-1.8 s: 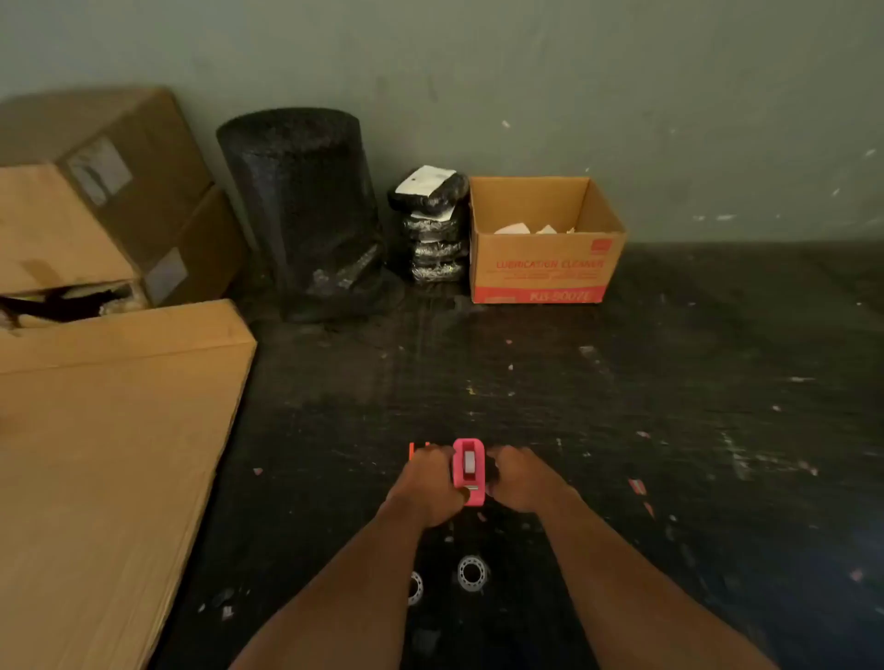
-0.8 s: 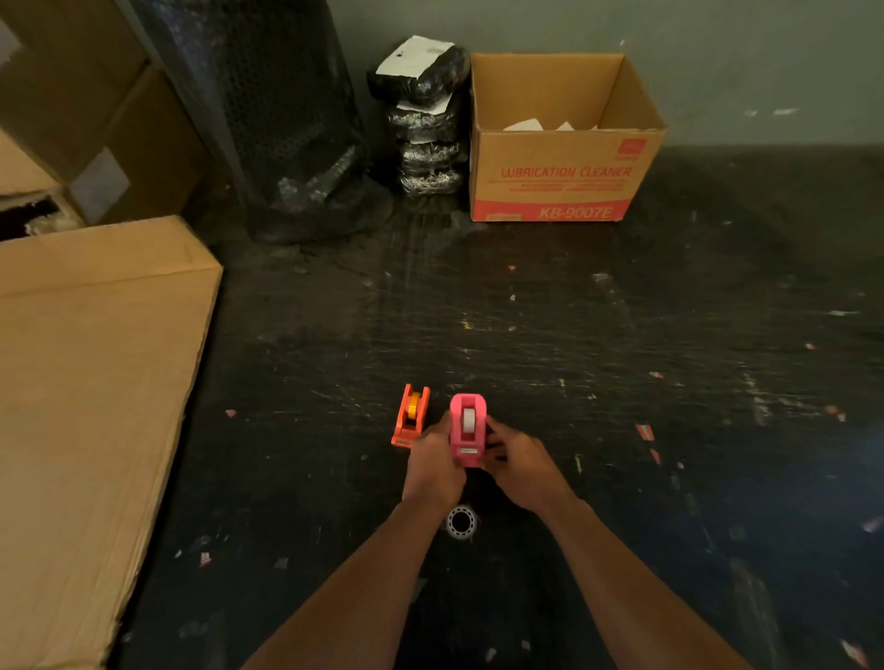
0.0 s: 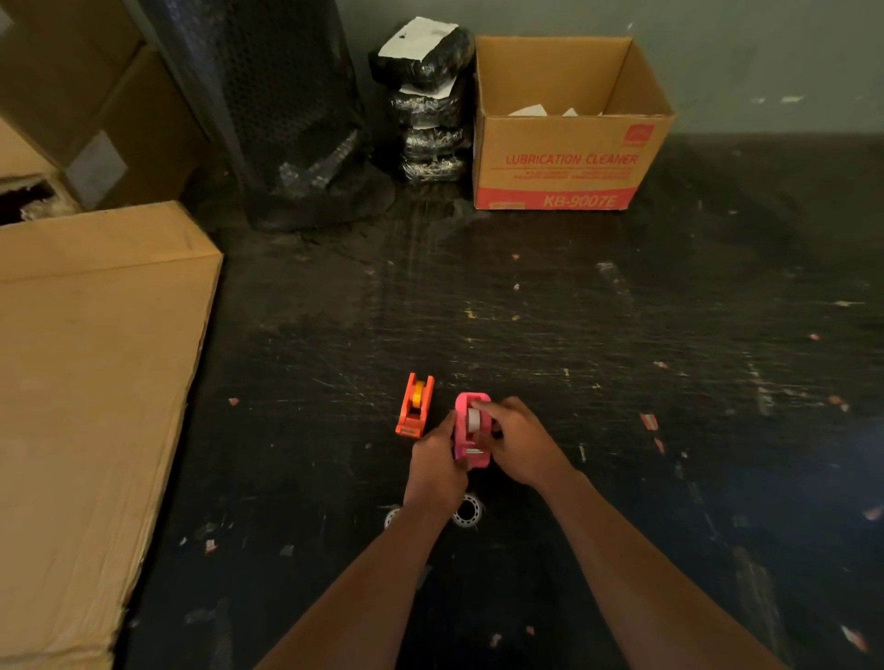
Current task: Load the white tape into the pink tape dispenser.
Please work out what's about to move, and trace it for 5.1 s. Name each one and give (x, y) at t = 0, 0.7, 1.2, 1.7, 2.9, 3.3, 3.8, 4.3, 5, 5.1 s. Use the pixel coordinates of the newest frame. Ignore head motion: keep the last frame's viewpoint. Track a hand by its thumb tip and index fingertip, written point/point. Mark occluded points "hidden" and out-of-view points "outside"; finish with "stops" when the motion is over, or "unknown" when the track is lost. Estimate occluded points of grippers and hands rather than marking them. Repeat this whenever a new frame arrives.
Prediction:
thin white tape roll: (474, 420) (478, 410) (486, 412) (517, 466) stops
white tape roll: (467, 510) (467, 510) (467, 510) (467, 510) (494, 404) (488, 391) (483, 392) (482, 396) (475, 417) (475, 416)
left hand: (466, 450)/(468, 412) (460, 432)/(471, 405) (474, 417)/(478, 398) (473, 416)/(475, 400) (466, 398)/(462, 383) (471, 399)/(474, 379) (469, 399)/(470, 378) (465, 410)/(472, 392) (481, 468)/(446, 410) (476, 459)/(464, 412)
right hand: (481, 430)/(472, 396) (480, 421)/(477, 391) (488, 427)/(482, 412) (514, 482)/(517, 444) (484, 409)/(494, 379) (483, 409)/(487, 371) (480, 413)/(482, 374) (480, 415)/(481, 374) (480, 430)/(473, 393) (481, 430)/(474, 393)

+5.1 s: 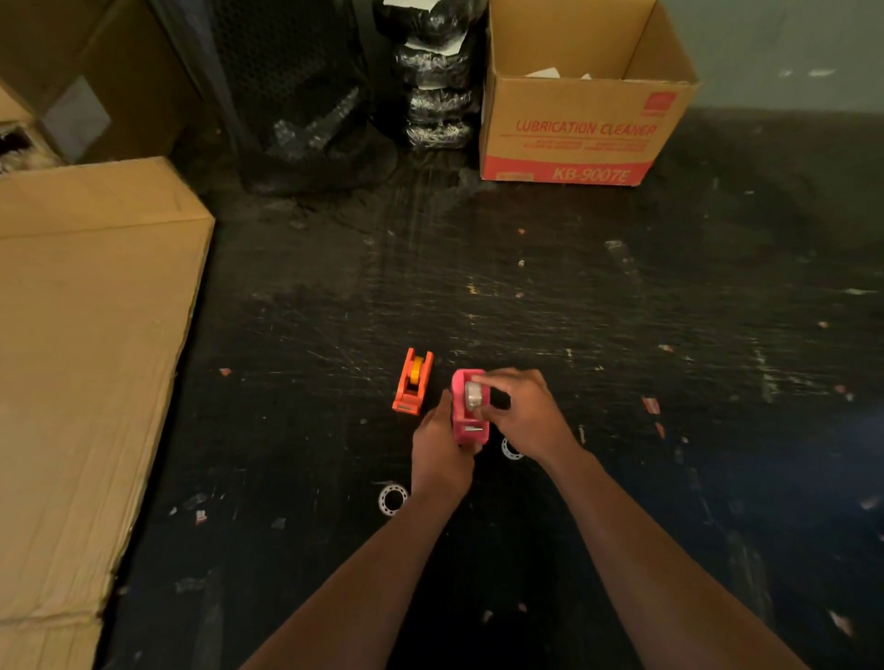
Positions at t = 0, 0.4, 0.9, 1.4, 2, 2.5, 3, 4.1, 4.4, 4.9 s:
left hand: (474, 438)/(463, 391) (466, 434)/(474, 396) (467, 423)/(470, 393) (473, 399)/(472, 392) (456, 399)/(465, 388) (466, 401)/(475, 406) (460, 405)/(463, 404) (471, 403)/(462, 396) (473, 395)/(455, 391) (475, 393)/(452, 392)
right hand: (480, 409)/(474, 371) (483, 406)/(477, 368) (491, 400)/(485, 371) (484, 387)/(478, 379) (492, 401)/(483, 375) stops

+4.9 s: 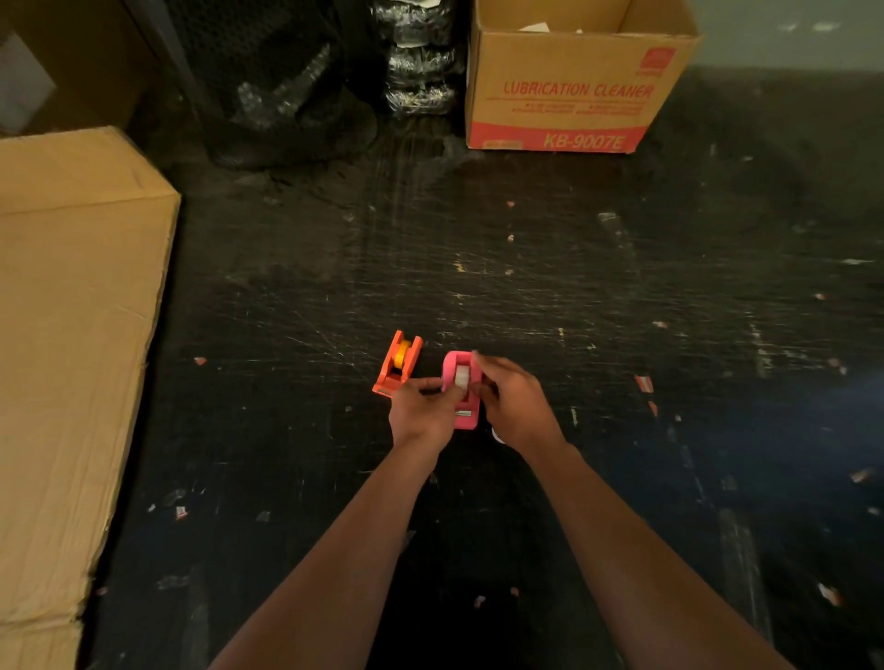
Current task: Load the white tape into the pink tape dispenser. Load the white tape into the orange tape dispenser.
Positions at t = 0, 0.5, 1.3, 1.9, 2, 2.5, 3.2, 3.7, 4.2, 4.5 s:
pink tape dispenser: (461, 390) (462, 388) (461, 390) (461, 389) (461, 389) (461, 390) (469, 366) (467, 352) stops
white tape roll: (463, 376) (464, 376) (462, 379) (463, 378) (464, 378) (462, 379) (470, 355) (469, 342) stops
left hand: (463, 377)/(440, 376) (461, 388)/(449, 381) (471, 410)/(446, 397) (472, 413)/(450, 384) (470, 414)/(450, 384) (441, 420)/(436, 383) (449, 374)/(462, 345) (445, 360)/(450, 339) (383, 368)/(398, 353) (392, 379)/(397, 362)
right hand: (484, 386)/(476, 351) (484, 385)/(478, 352) (482, 387)/(478, 351) (483, 386)/(477, 351) (485, 386)/(478, 350) (483, 384)/(480, 347) (495, 365)/(484, 340) (499, 352)/(494, 327) (412, 389)/(395, 379) (412, 390)/(399, 378)

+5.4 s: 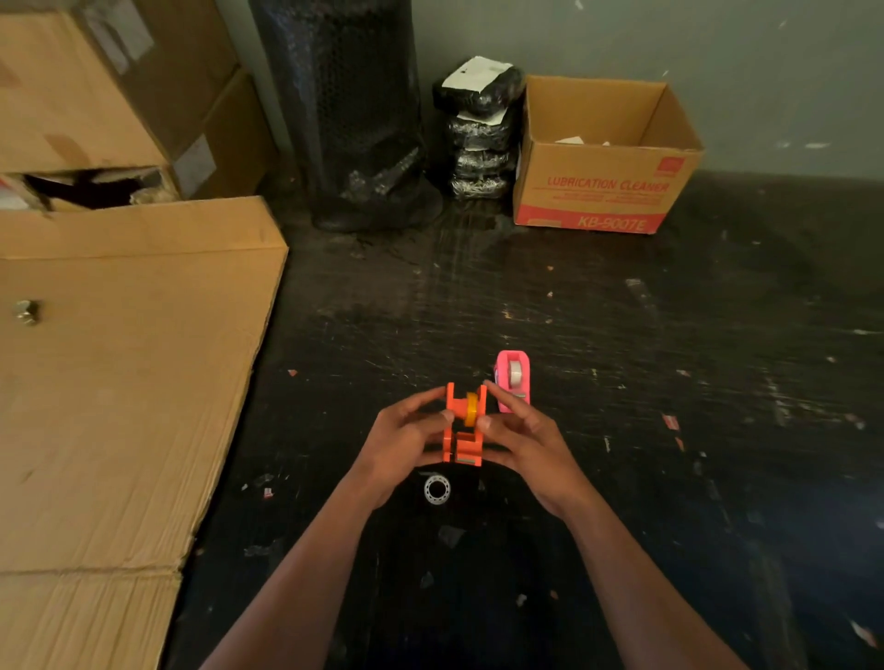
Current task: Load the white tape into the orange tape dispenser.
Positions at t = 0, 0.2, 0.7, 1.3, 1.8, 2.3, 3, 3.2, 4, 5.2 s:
orange tape dispenser: (471, 426) (477, 432) (471, 443) (475, 451) (477, 457) (489, 453) (497, 440) (497, 433) (497, 420) (485, 430)
orange dispenser side piece: (449, 421) (428, 415) (400, 429) (397, 453) (392, 493) stops
white tape roll: (437, 489) (437, 489) (437, 489) (437, 489) (437, 489) (445, 488) (457, 430) (460, 416) (437, 390) (480, 410)
yellow tape roll: (471, 409) (474, 412) (467, 424) (448, 426) (407, 519) stops
left hand: (449, 415)/(451, 386) (430, 407)/(425, 386) (414, 437)/(393, 414) (453, 434)/(445, 409) (419, 528)/(411, 504) (445, 496)/(440, 469) (450, 423)/(458, 411) (448, 413)/(461, 408) (434, 390)/(445, 365) (475, 399)/(475, 375)
right hand: (480, 423)/(485, 383) (483, 426)/(486, 388) (476, 438)/(480, 399) (479, 445)/(484, 407) (480, 452)/(486, 411) (492, 448)/(499, 407) (505, 436)/(510, 396) (505, 428)/(511, 387) (505, 414)/(511, 373) (492, 423)/(491, 379)

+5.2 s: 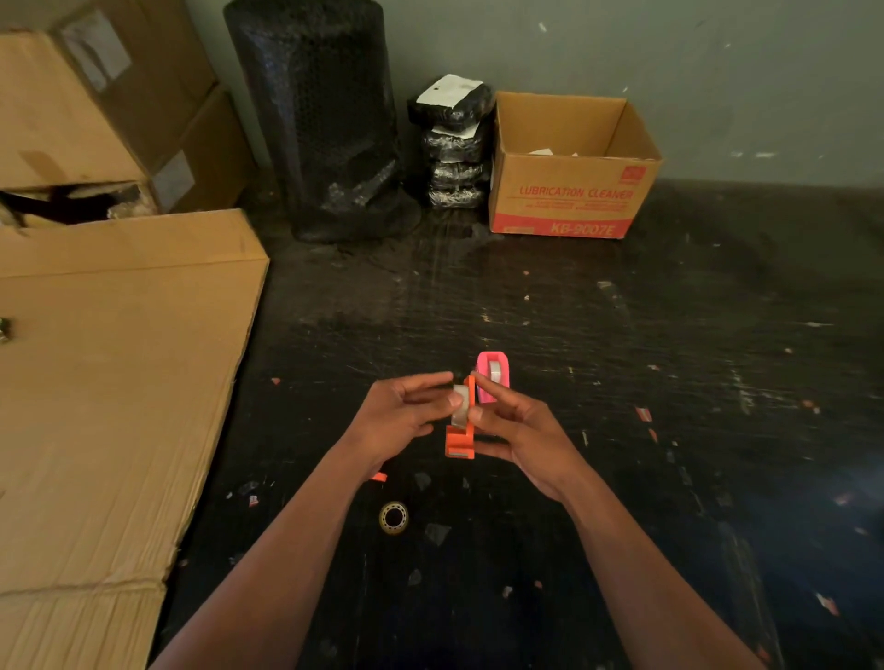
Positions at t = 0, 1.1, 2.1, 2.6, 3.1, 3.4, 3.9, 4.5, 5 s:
orange tape dispenser: (466, 424) (469, 424) (461, 423) (445, 432) (435, 458) stops
orange dispenser side piece: (378, 477) (442, 404) (446, 412) (432, 422) (424, 440) (426, 424) (430, 420) stops
white tape roll: (460, 405) (464, 406) (459, 406) (444, 418) (436, 444) (437, 440) stops
left hand: (455, 394)/(454, 372) (443, 406)/(449, 378) (450, 419)/(450, 384) (428, 430)/(436, 420) (422, 457)/(430, 445) (430, 447)/(438, 429) (437, 444)/(439, 440) (429, 439)/(436, 438) (426, 437)/(430, 435)
right hand: (472, 416)/(470, 376) (473, 415)/(478, 377) (470, 417)/(470, 377) (458, 429)/(454, 405) (452, 457)/(438, 435) (452, 457)/(453, 419) stops

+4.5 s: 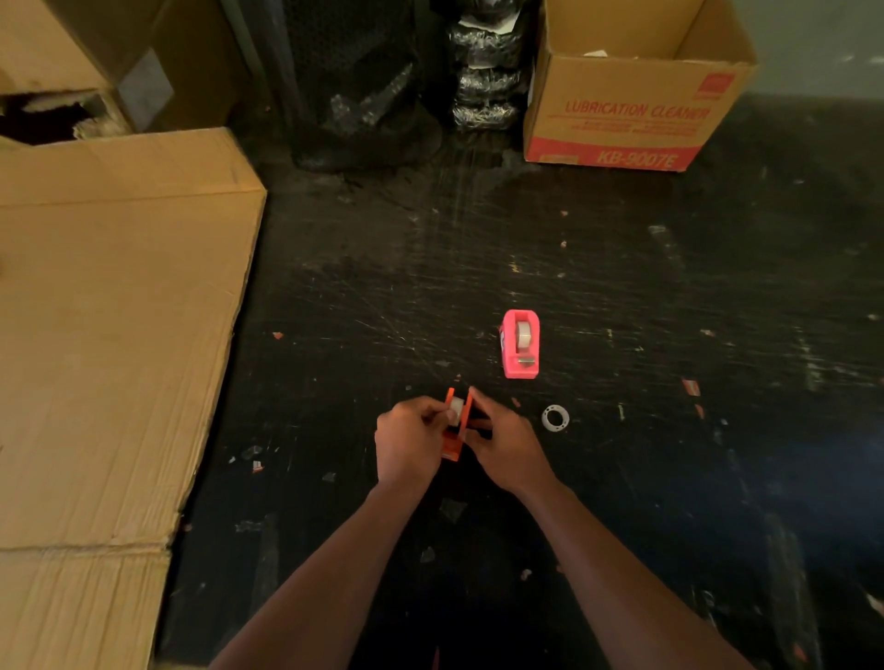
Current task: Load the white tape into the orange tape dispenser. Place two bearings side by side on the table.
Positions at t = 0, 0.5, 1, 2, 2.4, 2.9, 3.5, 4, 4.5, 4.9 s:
orange tape dispenser: (457, 428) (458, 428) (453, 427) (453, 424) (451, 423) (450, 420) (462, 387) (459, 351) stops
orange dispenser side piece: (449, 402) (448, 400) (446, 402) (440, 419) (440, 419) (441, 414) (451, 382) (450, 348) stops
white tape roll: (456, 409) (455, 409) (455, 409) (451, 411) (451, 410) (453, 405) (462, 373) (459, 338) stops
left hand: (446, 412)/(454, 411) (443, 409)/(448, 407) (451, 417)/(450, 416) (447, 459)/(445, 432) (454, 466)/(444, 435) (416, 425)/(424, 395) (443, 397)/(449, 368) (442, 356)/(445, 331) (433, 405)/(426, 378) (429, 494)/(406, 452)
right hand: (466, 429)/(472, 383) (466, 429)/(473, 383) (465, 428)/(471, 382) (464, 427)/(467, 378) (464, 428)/(466, 379) (466, 427)/(471, 381) (481, 390)/(471, 371) (476, 352)/(466, 340) (499, 392)/(498, 373) (549, 450)/(554, 401)

